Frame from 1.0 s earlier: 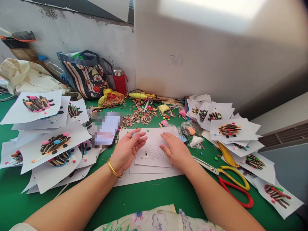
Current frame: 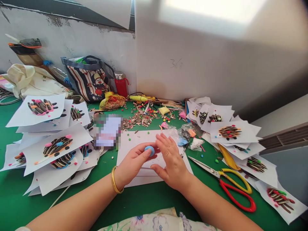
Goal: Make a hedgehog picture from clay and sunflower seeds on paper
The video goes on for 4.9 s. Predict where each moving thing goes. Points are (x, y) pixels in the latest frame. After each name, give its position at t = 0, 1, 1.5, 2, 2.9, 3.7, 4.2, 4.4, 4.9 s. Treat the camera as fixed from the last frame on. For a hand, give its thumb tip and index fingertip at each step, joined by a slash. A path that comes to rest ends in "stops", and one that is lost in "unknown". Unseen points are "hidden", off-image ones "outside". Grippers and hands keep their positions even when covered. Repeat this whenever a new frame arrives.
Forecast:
blue clay piece: (149, 151) (154, 157) stops
left hand: (153, 150)/(159, 145) (154, 159)/(158, 153) (153, 157)/(157, 153) (153, 157)/(156, 154) (154, 158)/(156, 154) (155, 155)/(154, 156) (155, 157)/(157, 156) (156, 158)/(159, 155) (153, 157)/(156, 155)
right hand: (153, 165)/(155, 142) (154, 160)/(149, 155) (151, 163)/(148, 155) (152, 162)/(149, 157) (155, 160)/(153, 162) (153, 161)/(152, 160) (151, 163)/(150, 159) (154, 160)/(156, 165) (153, 162)/(149, 159)

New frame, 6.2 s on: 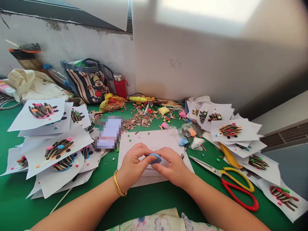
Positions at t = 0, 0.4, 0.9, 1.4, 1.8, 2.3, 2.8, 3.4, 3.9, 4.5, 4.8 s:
left hand: (155, 156)/(157, 156) (155, 157)/(157, 158) (156, 159)/(159, 153) (156, 157)/(158, 150) (155, 155)/(157, 148) (157, 157)/(158, 155) (157, 159)/(159, 156) (154, 156)/(158, 153) (156, 157)/(157, 149) (154, 155)/(157, 152) (154, 154)/(156, 155)

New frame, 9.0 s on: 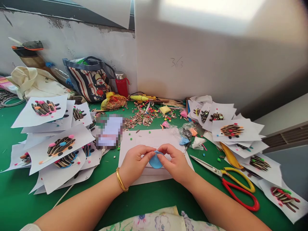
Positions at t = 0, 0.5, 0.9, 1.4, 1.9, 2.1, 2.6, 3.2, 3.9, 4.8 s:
blue clay piece: (156, 160) (157, 160) (156, 156) (155, 159) (154, 154) (155, 158) (155, 159) (154, 153) (154, 158) (154, 160)
right hand: (160, 155)/(158, 153) (160, 155)/(157, 153) (159, 156)/(157, 153) (159, 156)/(158, 154) (160, 154)/(159, 151) (160, 155)/(158, 154) (161, 154)/(156, 151) (159, 156)/(155, 146) (161, 155)/(153, 149) (160, 157)/(158, 145)

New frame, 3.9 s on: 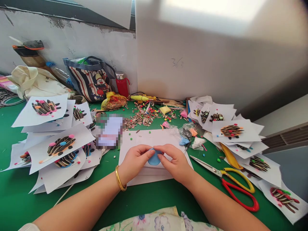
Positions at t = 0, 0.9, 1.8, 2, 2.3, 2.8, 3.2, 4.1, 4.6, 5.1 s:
left hand: (155, 151)/(157, 152) (155, 150)/(156, 154) (153, 151)/(156, 149) (154, 151)/(157, 148) (153, 148)/(155, 146) (153, 148)/(155, 144) (155, 151)/(156, 146) (155, 150)/(154, 153) (155, 151)/(154, 150) (155, 153)/(155, 149)
right hand: (161, 156)/(153, 149) (160, 157)/(158, 145) (160, 155)/(157, 153) (161, 155)/(157, 152) (161, 154)/(158, 151) (161, 153)/(158, 148) (161, 153)/(158, 149) (160, 155)/(158, 152) (160, 155)/(158, 153) (159, 157)/(157, 156)

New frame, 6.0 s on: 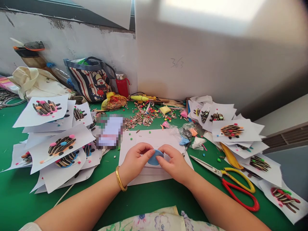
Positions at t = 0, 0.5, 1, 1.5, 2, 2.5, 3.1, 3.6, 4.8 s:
blue clay piece: (155, 157) (155, 155) (155, 156) (154, 157) (153, 154) (154, 156) (154, 155) (156, 154) (152, 146)
left hand: (154, 150)/(154, 153) (154, 152)/(154, 151) (155, 152)/(155, 150) (155, 152)/(154, 153) (155, 153)/(154, 152) (154, 151)/(155, 152) (156, 153)/(153, 156) (157, 154)/(156, 155) (151, 145)/(149, 147)
right hand: (158, 158)/(157, 158) (156, 158)/(154, 158) (159, 156)/(156, 157) (157, 157)/(156, 160) (156, 158)/(155, 157) (158, 157)/(158, 161) (158, 157)/(155, 157) (160, 155)/(157, 155) (169, 153)/(164, 143)

